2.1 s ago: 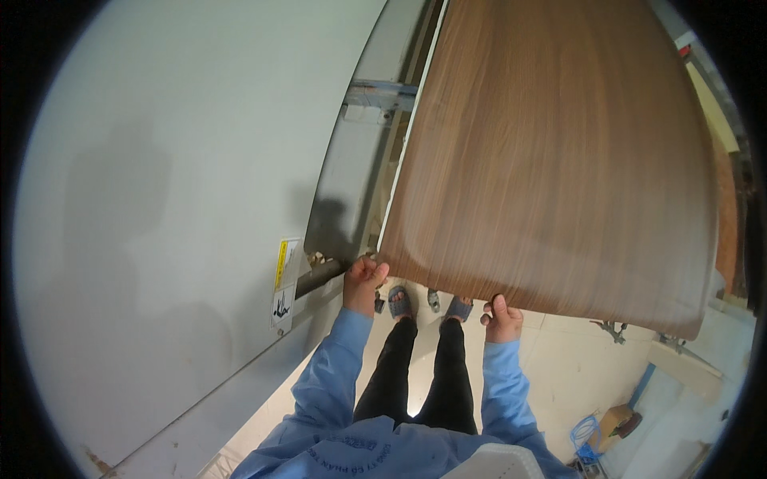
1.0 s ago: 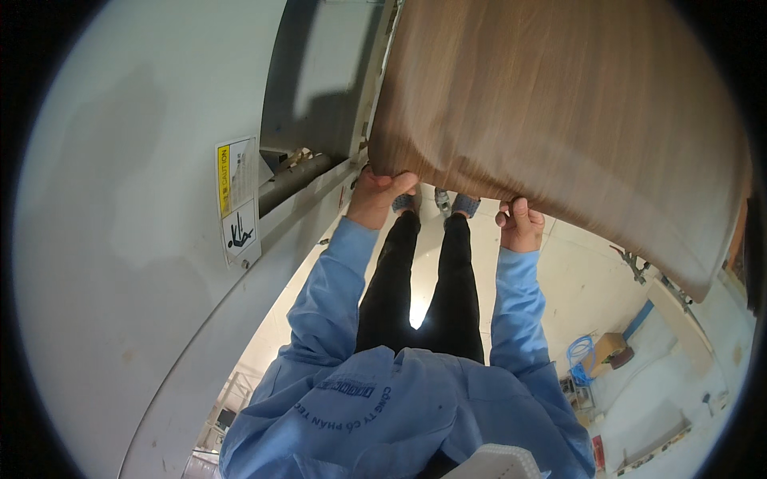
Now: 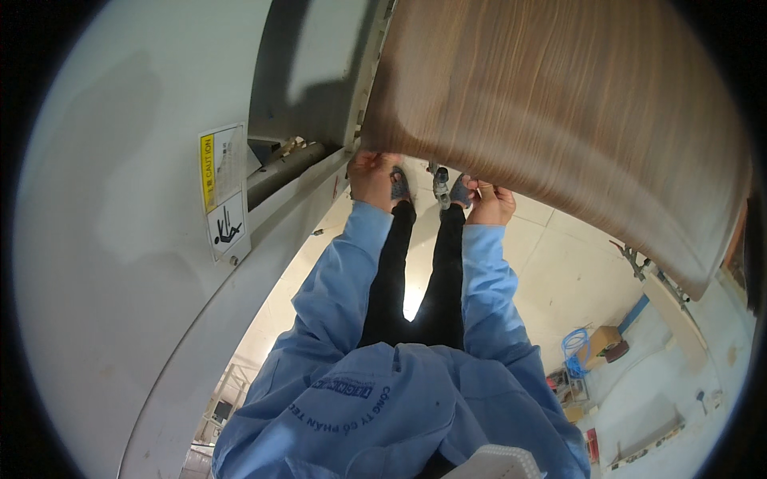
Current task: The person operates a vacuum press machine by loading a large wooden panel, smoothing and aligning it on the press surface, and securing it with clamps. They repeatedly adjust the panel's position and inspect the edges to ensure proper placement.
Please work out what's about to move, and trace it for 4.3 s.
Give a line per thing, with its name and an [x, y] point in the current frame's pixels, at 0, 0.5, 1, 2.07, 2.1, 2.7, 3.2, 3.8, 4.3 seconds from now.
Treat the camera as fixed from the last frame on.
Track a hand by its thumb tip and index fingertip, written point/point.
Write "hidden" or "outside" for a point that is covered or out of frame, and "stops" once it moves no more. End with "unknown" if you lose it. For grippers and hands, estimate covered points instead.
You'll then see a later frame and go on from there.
wood-grain laminate film sheet: [554, 98] [562, 84] [551, 88] [541, 96] [542, 96] [552, 112] [605, 105] [651, 159] [624, 154]
metal toggle clamp: [441, 187] [441, 187] [441, 187] [441, 187] [441, 187] [418, 181] hidden hidden hidden
left hand: [400, 152]/[392, 143] [385, 148]/[379, 131] [389, 143]/[379, 138] [386, 144]/[377, 137] [385, 143]/[376, 136] [367, 147]/[356, 134] [524, 234]/[527, 216] [600, 233]/[598, 214] [618, 239]/[617, 230]
right hand: [480, 175]/[480, 173] [490, 182]/[485, 175] [486, 174]/[483, 173] [432, 172]/[425, 162] [445, 174]/[433, 162] [451, 146]/[442, 140] [608, 275]/[606, 266] [662, 263]/[660, 261] [643, 254]/[643, 246]

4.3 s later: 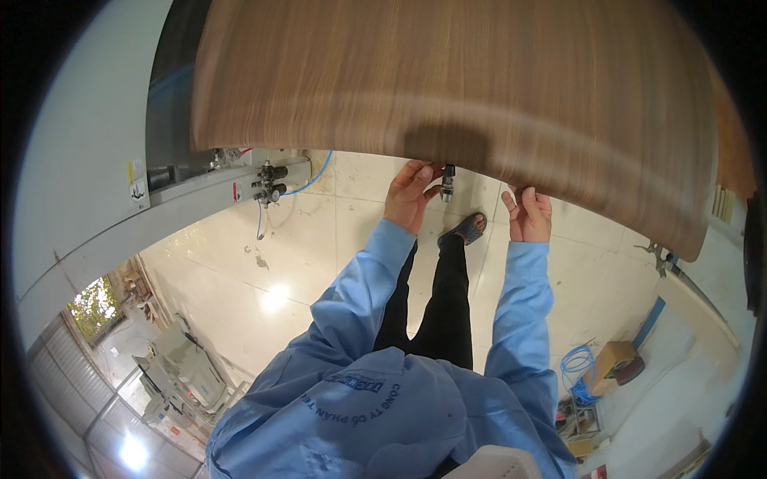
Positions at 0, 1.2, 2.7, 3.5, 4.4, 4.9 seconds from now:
wood-grain laminate film sheet: [455, 84] [445, 82] [446, 97] [588, 104] [583, 71] [587, 91]
metal toggle clamp: [447, 183] [447, 183] [459, 212] hidden hidden hidden
left hand: [427, 169]/[432, 161] [435, 162]/[428, 163] [432, 177]/[430, 166] [605, 234]/[605, 215] [610, 226]/[609, 226] [610, 232]/[614, 232]
right hand: [532, 193]/[532, 183] [491, 174]/[493, 173] [490, 195]/[474, 181] [676, 255]/[679, 245] [669, 250]/[671, 249] [669, 248]/[669, 248]

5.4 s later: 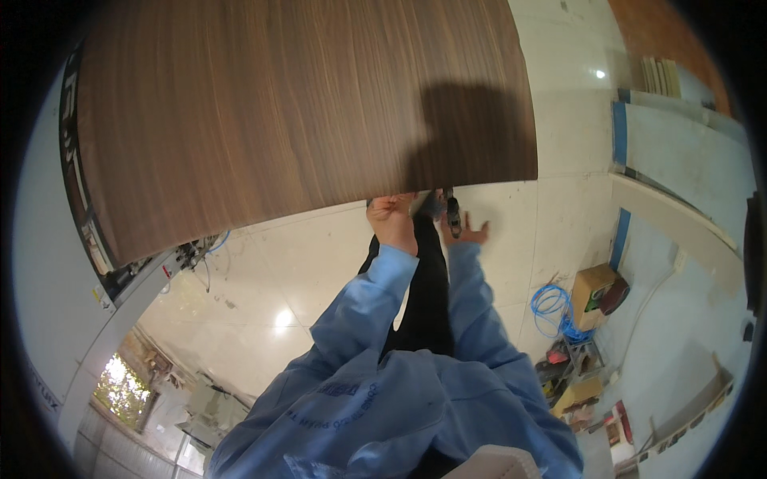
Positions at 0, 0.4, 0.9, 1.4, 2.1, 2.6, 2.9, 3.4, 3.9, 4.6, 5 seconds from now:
wood-grain laminate film sheet: [306, 108] [307, 88] hidden hidden hidden hidden hidden hidden hidden hidden hidden
metal toggle clamp: [453, 216] [456, 206] [464, 204] hidden hidden hidden hidden hidden hidden hidden hidden
left hand: [409, 187]/[408, 187] [410, 190]/[409, 188] [518, 106]/[513, 56] outside unknown
right hand: [487, 213]/[465, 199] [473, 191]/[453, 179] [541, 277]/[532, 284] [608, 171]/[608, 177] [641, 39]/[637, 45] unknown

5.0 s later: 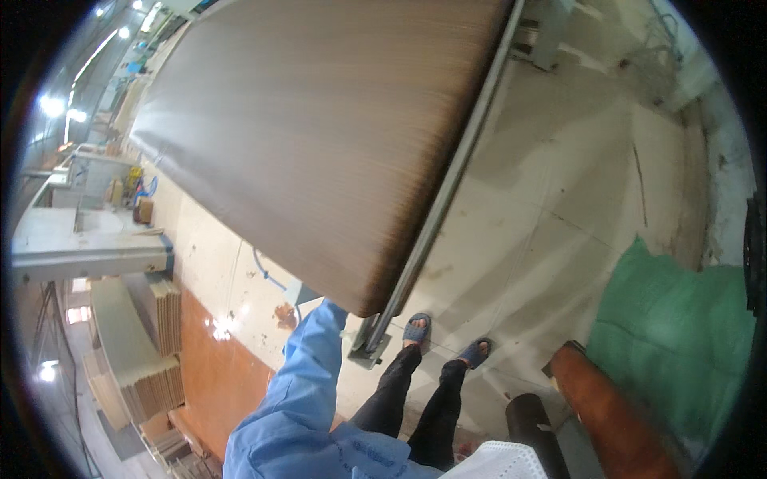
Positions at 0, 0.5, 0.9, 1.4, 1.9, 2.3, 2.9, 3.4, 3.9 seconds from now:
wood-grain laminate film sheet: [312, 132] [312, 132] [312, 132] [312, 132] [312, 132] [312, 132] [312, 132] [362, 30] [368, 36]
left hand: [348, 267]/[333, 273] [354, 275]/[341, 284] [350, 288]/[338, 297] [341, 307]/[332, 315] [341, 318]/[334, 325] [347, 329]/[342, 337] [336, 292]/[347, 308] [412, 291]/[435, 312] [425, 246]/[437, 264]
right hand: [471, 440]/[466, 443] [482, 420]/[478, 425] [480, 419]/[475, 423] [471, 429]/[464, 433] [500, 422]/[495, 423] [556, 363]/[550, 366] [577, 37]/[579, 42] outside outside

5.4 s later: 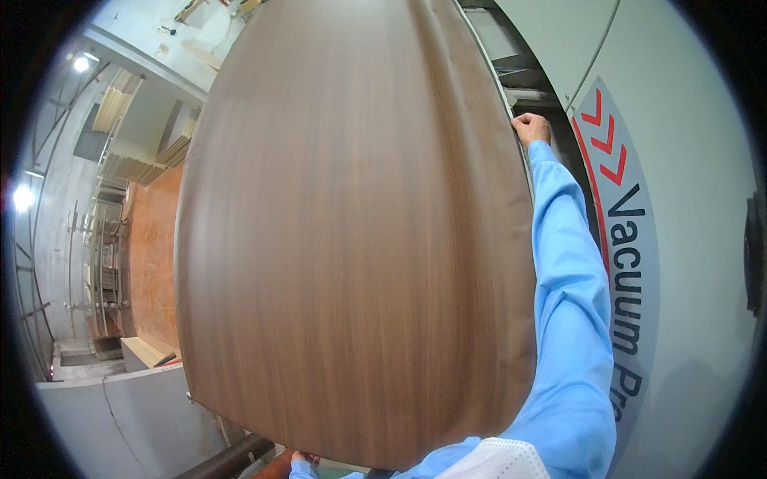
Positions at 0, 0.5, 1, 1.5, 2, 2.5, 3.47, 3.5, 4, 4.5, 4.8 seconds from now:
wood-grain laminate film sheet: [354, 234] [360, 219] [361, 223] [356, 234] [358, 240] [377, 232] [395, 186] stops
left hand: [296, 443]/[302, 441] [292, 436]/[298, 434] [288, 438]/[294, 436] [290, 437]/[296, 435] [289, 437]/[295, 435] [389, 200]/[401, 181] [509, 125]/[508, 109] stops
right hand: [508, 118]/[515, 121] [504, 113]/[508, 115] [510, 115]/[512, 119] [513, 115]/[519, 116] [505, 121]/[510, 104] [504, 119]/[521, 115] [522, 93]/[523, 95] [521, 95]/[521, 95] [515, 107]/[505, 91] [518, 115]/[506, 97] [504, 98]/[502, 92]

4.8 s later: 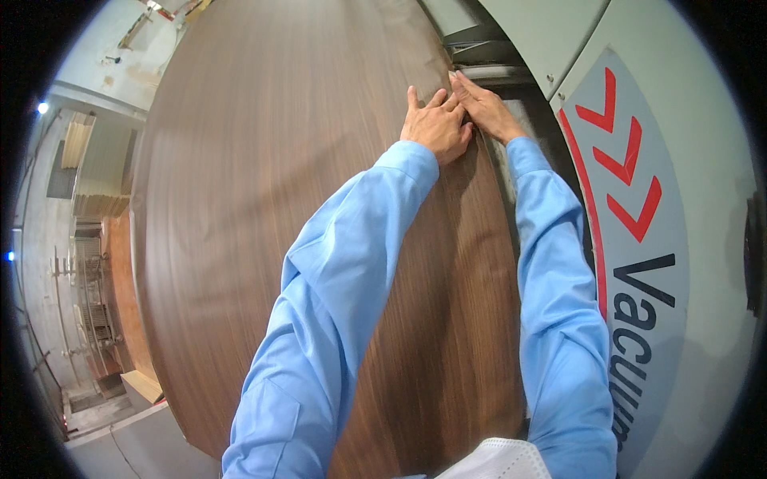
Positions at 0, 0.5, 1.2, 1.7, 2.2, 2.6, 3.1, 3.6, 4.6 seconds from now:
left hand: [466, 125]/[464, 99] [517, 316]/[524, 276] [373, 472]/[363, 454] outside [310, 471]/[294, 459] [313, 222]/[295, 194] [422, 157]/[409, 125] [424, 140]/[400, 107] [449, 424]/[457, 400]
right hand: [457, 84]/[455, 75] [461, 132]/[473, 103] [388, 352]/[377, 324] [323, 187]/[344, 145] [442, 389]/[476, 364] [503, 473]/[529, 455] [507, 478]/[527, 456] [512, 478]/[534, 458] outside/[526, 477]

